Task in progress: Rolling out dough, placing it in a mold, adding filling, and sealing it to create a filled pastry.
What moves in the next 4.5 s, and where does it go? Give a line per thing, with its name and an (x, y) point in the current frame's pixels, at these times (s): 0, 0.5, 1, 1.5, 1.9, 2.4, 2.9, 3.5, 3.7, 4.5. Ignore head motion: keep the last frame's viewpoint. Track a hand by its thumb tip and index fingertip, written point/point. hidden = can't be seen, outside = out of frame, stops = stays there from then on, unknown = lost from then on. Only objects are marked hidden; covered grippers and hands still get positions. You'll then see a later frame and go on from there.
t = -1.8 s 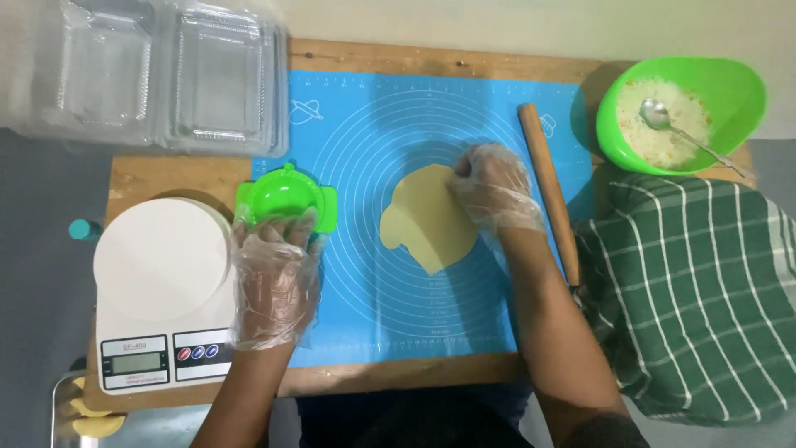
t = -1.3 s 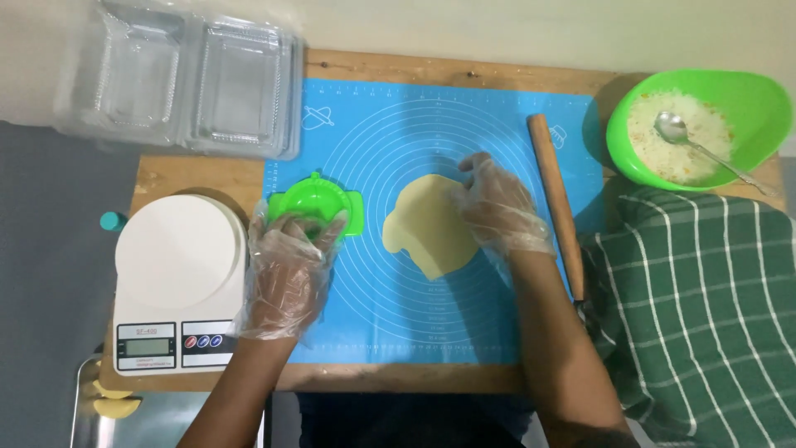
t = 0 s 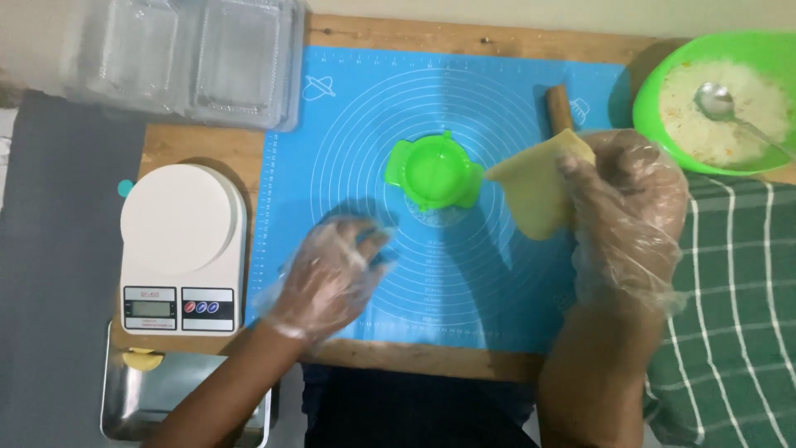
green plastic dumpling mold: (434, 172) (434, 172) (434, 172) (434, 172) (434, 172) (434, 172) (434, 172) (434, 172) (434, 172) (453, 163)
flat yellow dough sheet: (540, 184) (516, 192) (519, 205) (442, 193) (444, 207) (438, 183) (431, 174) (422, 171) (420, 170) (426, 173)
left hand: (345, 253)/(357, 219) (256, 294)/(257, 291) (330, 305)/(315, 254) (442, 198)/(436, 178) (430, 182)/(425, 165) (416, 165)/(417, 152) (414, 146)/(414, 144) (401, 142)/(402, 143) (397, 141)/(396, 142) (397, 140)/(392, 139)
right hand: (566, 155)/(575, 155) (552, 161)/(562, 159) (520, 180)/(531, 184) (468, 191)/(475, 173) (459, 171)/(462, 155) (445, 148)/(449, 140) (445, 134)/(448, 124) (442, 136)/(445, 121) (451, 135)/(456, 122) (444, 217)/(472, 139)

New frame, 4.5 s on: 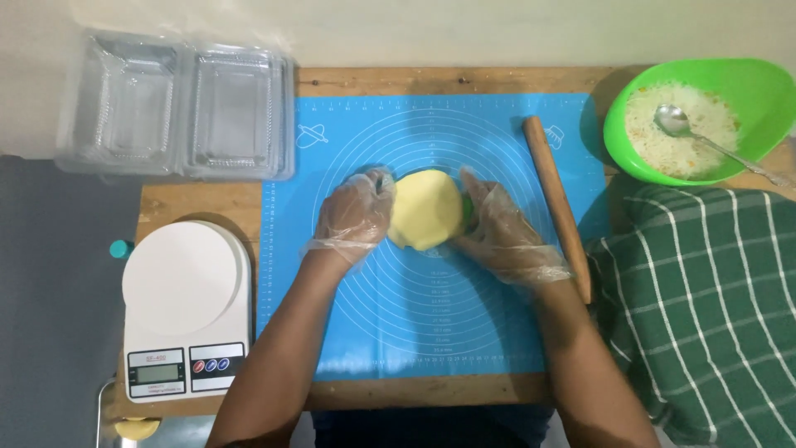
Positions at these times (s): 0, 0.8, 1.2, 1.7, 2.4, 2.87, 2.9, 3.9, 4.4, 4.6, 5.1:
green plastic dumpling mold: (463, 209) (430, 204) (453, 214) (433, 201) (363, 185) (375, 173) (378, 172) (422, 154) (403, 151) (417, 151) (420, 162)
flat yellow dough sheet: (425, 209) (426, 209) (443, 226) (425, 207) (401, 188) (410, 179) (411, 178) (422, 174) (412, 178) (424, 178) (424, 181)
left hand: (395, 182)/(389, 180) (395, 186)/(389, 197) (415, 188)/(408, 184) (408, 182)/(422, 184) (372, 159)/(390, 151) (377, 152)/(393, 148) (379, 157)/(392, 151) (381, 179)/(408, 162) (365, 143)/(410, 141) (371, 143)/(413, 140) (370, 147)/(405, 136)
right hand: (446, 250)/(464, 174) (468, 206)/(472, 174) (479, 207)/(476, 177) (469, 222)/(467, 186) (401, 251)/(405, 222) (393, 243)/(397, 206) (394, 243)/(397, 206) (399, 227)/(409, 199) (394, 230)/(402, 205) (390, 223)/(414, 193) (396, 235)/(412, 197)

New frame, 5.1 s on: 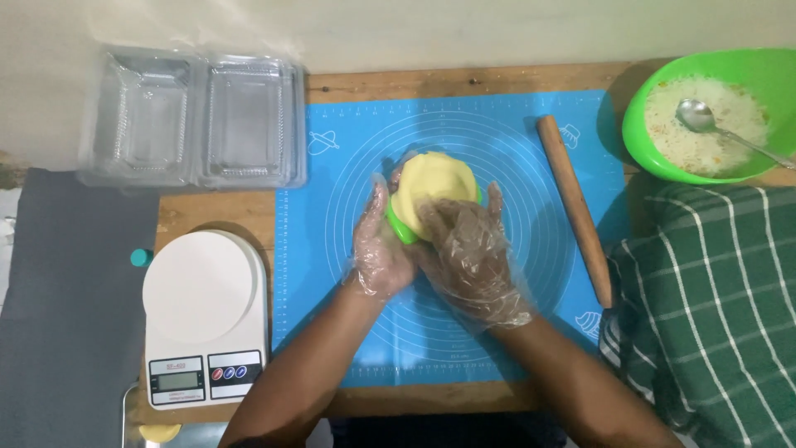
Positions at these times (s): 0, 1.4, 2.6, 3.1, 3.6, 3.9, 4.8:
left hand: (380, 163)/(415, 148) (415, 181)/(414, 178) (392, 168)/(426, 170) (391, 163)/(430, 154) (390, 156)/(428, 154) (413, 178)/(430, 161) (384, 164)/(429, 159)
right hand: (409, 247)/(424, 209) (418, 243)/(426, 218) (413, 238)/(421, 205) (419, 235)/(432, 214) (414, 247)/(424, 213) (416, 236)/(431, 198) (423, 227)/(431, 221)

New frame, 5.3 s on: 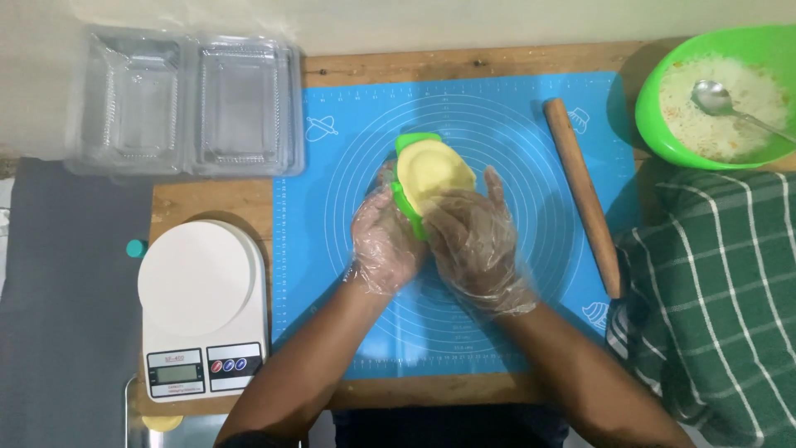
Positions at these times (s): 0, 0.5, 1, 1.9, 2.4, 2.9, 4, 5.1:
green plastic dumpling mold: (427, 184) (416, 183) (412, 190) (407, 187) (412, 188) (424, 175) (423, 176) (430, 173)
flat yellow dough sheet: (435, 179) (421, 182) (417, 187) (418, 183) (420, 183) (433, 172) (430, 176) (438, 171)
left hand: (388, 174)/(404, 157) (374, 161)/(414, 138) (343, 170)/(393, 135) (343, 179)/(374, 133) (352, 184)/(373, 132) (385, 160)/(391, 133) (406, 188)/(410, 148) (421, 188)/(409, 162)

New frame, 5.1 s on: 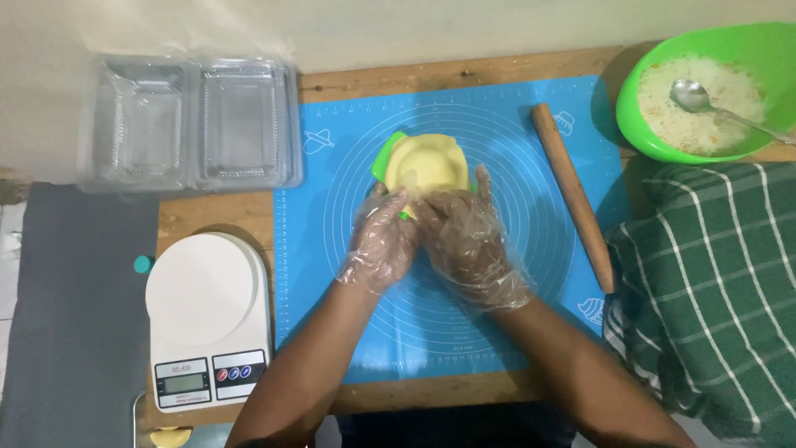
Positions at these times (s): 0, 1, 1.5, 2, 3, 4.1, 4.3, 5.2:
green plastic dumpling mold: (420, 175) (419, 171) (417, 170) (428, 174) (491, 155) (575, 156) (574, 143) (673, 91)
flat yellow dough sheet: (428, 173) (429, 166) (420, 170) (429, 171) (493, 151) (579, 152) (577, 139) (682, 86)
metal spoon: (725, 115) (725, 115) (725, 115) (712, 101) (699, 86) (718, 104) (734, 71) outside
left hand: (412, 190)/(400, 166) (408, 197)/(407, 178) (401, 185)/(407, 160) (406, 186)/(412, 145) (481, 164)/(471, 114) (565, 155)/(555, 111) (557, 142)/(553, 107) (665, 73)/(669, 55)
right hand: (416, 215)/(416, 206) (413, 227)/(416, 195) (471, 207)/(489, 150) (747, 69)/(773, 74) (756, 76)/(756, 94) (715, 83)/(734, 115) (754, 74)/(777, 90) outside

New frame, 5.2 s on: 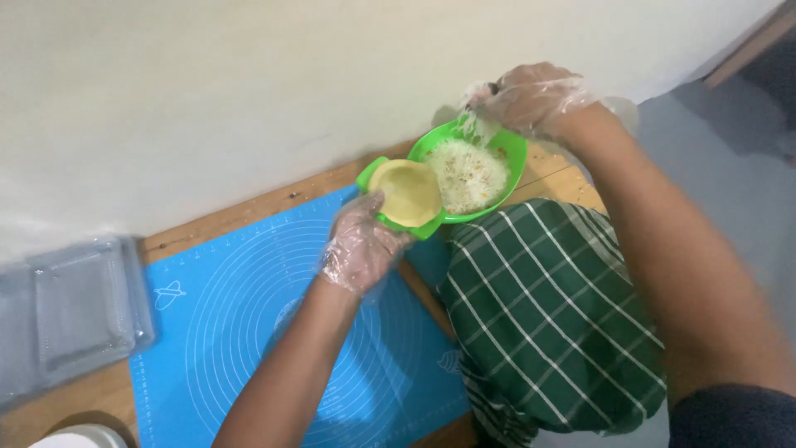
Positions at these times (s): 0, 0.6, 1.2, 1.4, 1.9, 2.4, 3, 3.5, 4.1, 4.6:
green plastic dumpling mold: (402, 197) (415, 185) (413, 187) (414, 189) (417, 190) (417, 190) (417, 190) (416, 190) (404, 191) (336, 246)
flat yellow dough sheet: (405, 192) (419, 181) (413, 185) (414, 187) (419, 188) (420, 188) (418, 188) (418, 187) (405, 187) (337, 243)
metal spoon: (493, 91) (489, 80) (421, 166) (421, 162) (426, 154) (433, 152) (431, 145) (429, 145) (464, 118) (427, 180)
spoonful of white shredded filling: (473, 109) (469, 103) (413, 181) (416, 184) (420, 190) (420, 189) (416, 190) (414, 189) (403, 186) (333, 240)
left hand: (383, 191)/(393, 172) (399, 176)/(407, 168) (389, 174)/(406, 168) (390, 174)/(407, 168) (391, 176)/(409, 171) (396, 181)/(408, 172) (396, 179)/(402, 173) (394, 172)/(404, 171) (378, 184)/(398, 174) (306, 242)/(318, 228)
right hand: (473, 94)/(510, 128) (473, 82)/(500, 108) (425, 150)/(436, 160) (435, 153)/(440, 162) (444, 146)/(447, 163) (439, 153)/(444, 156) (412, 145)/(446, 164) (427, 145)/(449, 162) (452, 112)/(482, 129) (426, 157)/(435, 155)

